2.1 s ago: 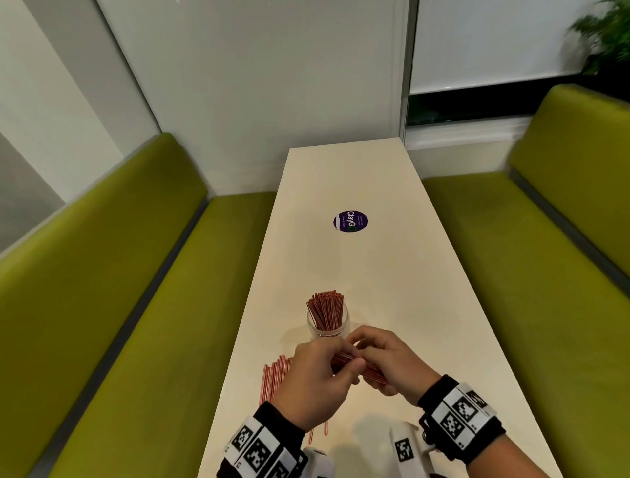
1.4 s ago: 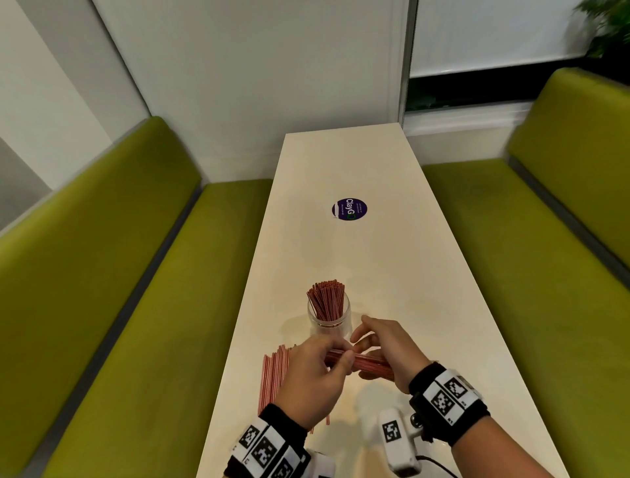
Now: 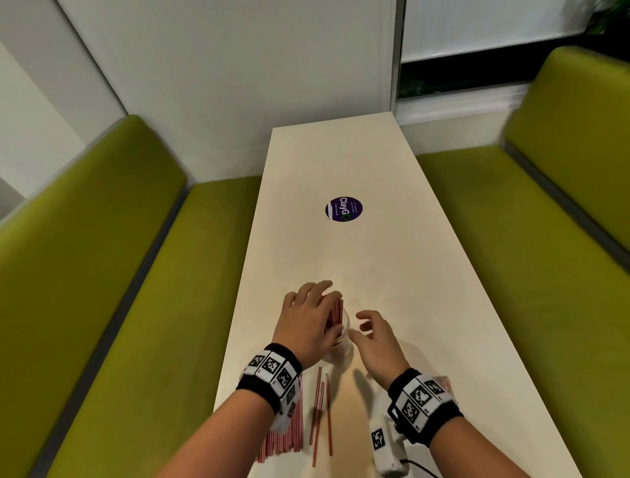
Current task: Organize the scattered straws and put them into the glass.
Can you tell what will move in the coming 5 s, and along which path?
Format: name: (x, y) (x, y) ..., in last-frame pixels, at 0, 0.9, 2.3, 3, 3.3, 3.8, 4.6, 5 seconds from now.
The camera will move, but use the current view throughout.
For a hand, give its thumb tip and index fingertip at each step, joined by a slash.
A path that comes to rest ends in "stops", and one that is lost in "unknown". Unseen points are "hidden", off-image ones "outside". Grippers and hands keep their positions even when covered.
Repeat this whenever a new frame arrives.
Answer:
bunch of red straws: hidden (293, 421) (291, 400) (330, 356) (300, 372) (298, 410) (242, 428) (239, 433)
left hand: (339, 327)/(338, 298) (277, 403)/(282, 403) (288, 362)/(309, 367) (273, 373)/(319, 365) (267, 367)/(299, 360) (292, 398)/(305, 400) (223, 443)/(227, 438) (222, 449)/(225, 444)
right hand: (351, 327)/(355, 317) (285, 405)/(308, 400) (285, 393)/(279, 407) (306, 341)/(318, 381) (290, 381)/(288, 410) (291, 420)/(292, 425) (277, 396)/(295, 402) (281, 397)/(287, 404)

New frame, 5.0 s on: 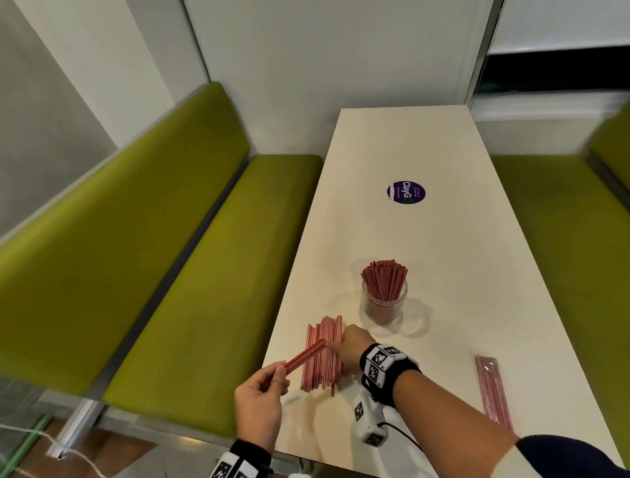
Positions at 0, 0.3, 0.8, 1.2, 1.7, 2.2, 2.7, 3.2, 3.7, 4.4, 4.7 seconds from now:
bunch of red straws: (297, 360) (321, 351) (357, 326) (372, 319) (378, 321) (395, 303) (382, 337) (391, 326) (404, 316) (400, 298) (393, 279)
left hand: (282, 369)/(285, 366) (297, 362)/(304, 358) (343, 340)/(353, 335) (371, 338)/(377, 350) (375, 340)/(387, 337) (346, 308)/(386, 315) (385, 297)/(401, 302) (407, 329)/(414, 322) (392, 312)/(399, 308) (397, 296)/(397, 296) (387, 278)/(388, 277)
right hand: (332, 343)/(338, 349) (328, 342)/(325, 347) (355, 327)/(354, 332) (368, 322)/(364, 316) (373, 319)/(366, 324) (382, 287)/(387, 297) (377, 344)/(377, 353) (394, 331)/(386, 325) (424, 288)/(413, 312) (416, 290)/(407, 302) (400, 299)/(397, 293)

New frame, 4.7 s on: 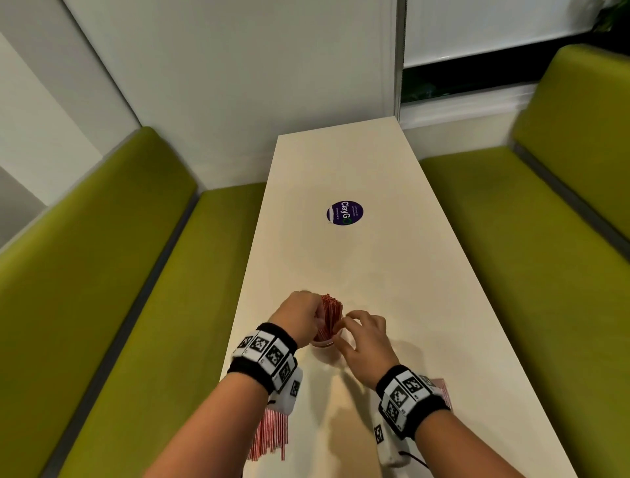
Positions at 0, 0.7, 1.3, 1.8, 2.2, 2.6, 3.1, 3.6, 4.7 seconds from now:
bunch of red straws: hidden hidden (276, 408) (276, 410) (280, 409) (272, 404) (260, 418) (269, 391) (296, 406)
left hand: (320, 317)/(321, 316) (337, 305)/(342, 282) (236, 378)/(248, 383) (224, 409)/(235, 417) (236, 408)/(246, 421) (242, 403)/(254, 416) (260, 385)/(278, 387) (274, 386)/(290, 386) (291, 399)/(299, 404)
right hand: (336, 337)/(334, 330) (339, 333)/(332, 322) (292, 397)/(305, 407) (277, 393)/(282, 390) (280, 395)/(284, 402) (266, 391)/(275, 407) (253, 410)/(259, 422) (272, 418)/(271, 417) (288, 413)/(304, 391)

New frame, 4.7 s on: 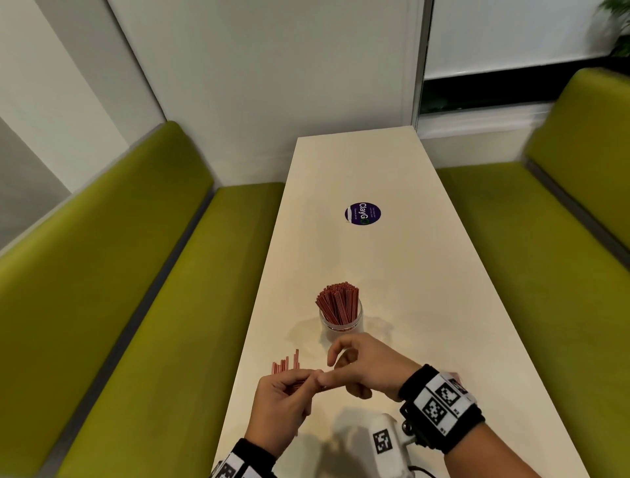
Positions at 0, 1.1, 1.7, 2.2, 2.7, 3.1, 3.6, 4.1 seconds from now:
bunch of red straws: (325, 380) (326, 353) (328, 317) (335, 300) hidden hidden hidden hidden
left hand: (318, 375)/(326, 381) (317, 356)/(321, 357) (314, 326)/(316, 333) (328, 318)/(314, 309) (330, 311)/(325, 297) (325, 304)/(313, 278) (328, 299)/(317, 308) (330, 299)/(329, 299)
right hand: (318, 386)/(331, 369) (318, 331)/(329, 353) (319, 309)/(321, 339) (335, 284)/(342, 295) (337, 308)/(350, 308) (351, 303)/(358, 285) (351, 296)/(355, 300) (353, 291)/(358, 301)

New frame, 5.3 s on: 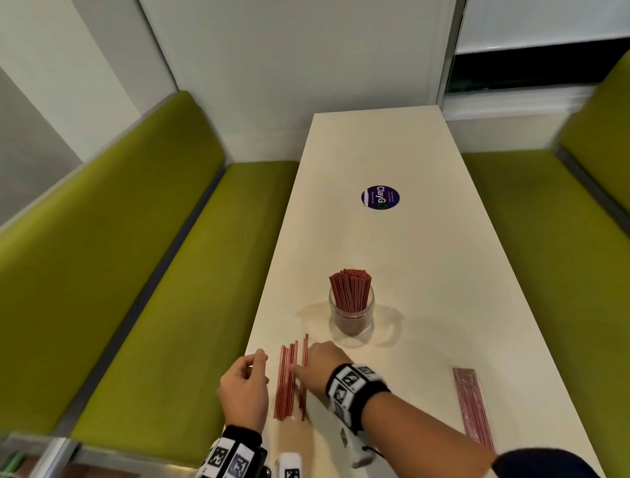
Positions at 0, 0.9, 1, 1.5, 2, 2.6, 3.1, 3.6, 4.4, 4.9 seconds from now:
bunch of red straws: (290, 380) (295, 375) (300, 381) (301, 386) (311, 378) (322, 342) (329, 311) (318, 313) (330, 318) (335, 307)
left hand: (261, 352)/(269, 363) (255, 369)/(264, 378) (255, 367)/(266, 376) (295, 353)/(310, 360) (308, 338)/(318, 346) (310, 302)/(331, 312) (301, 301)/(340, 303) (336, 302)/(330, 318) (328, 314)/(326, 319) (339, 304)/(335, 307)
right hand: (291, 366)/(311, 372) (294, 368)/(297, 367) (289, 373)/(293, 377) (293, 382)/(288, 390) (305, 387)/(312, 399) (311, 341)/(309, 357) (302, 281)/(306, 315) (317, 326)/(312, 328) (330, 294)/(340, 323) (343, 285)/(349, 310)

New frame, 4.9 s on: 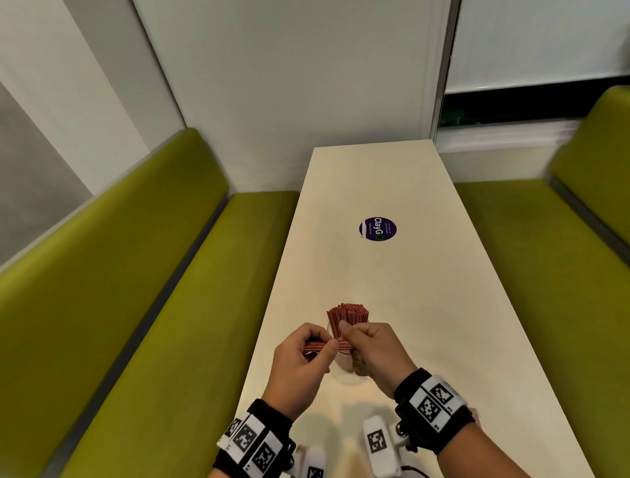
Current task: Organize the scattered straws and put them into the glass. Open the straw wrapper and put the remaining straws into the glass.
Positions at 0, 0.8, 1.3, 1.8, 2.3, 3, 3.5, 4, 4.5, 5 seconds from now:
bunch of red straws: (331, 347) (354, 323) hidden hidden hidden hidden hidden hidden hidden hidden
clear plastic packet of red straws: (475, 417) (475, 417) (475, 417) (475, 417) (475, 417) (470, 465) outside (395, 418) (371, 400) (358, 412)
left hand: (335, 343)/(331, 346) (360, 342)/(351, 335) (359, 322)/(360, 298) (361, 314)/(367, 292) (346, 312)/(344, 292) (340, 388)/(351, 391) (373, 418)/(379, 416) (411, 422)/(417, 433) (379, 402)/(387, 402) (367, 419)/(378, 416)
right hand: (339, 322)/(345, 348) (361, 350)/(357, 343) (358, 340)/(354, 340) (359, 342)/(352, 338) (358, 332)/(352, 322) (459, 421)/(470, 415) (438, 455)/(449, 457) (409, 392)/(423, 378) (385, 387)/(385, 377) (367, 408)/(372, 407)

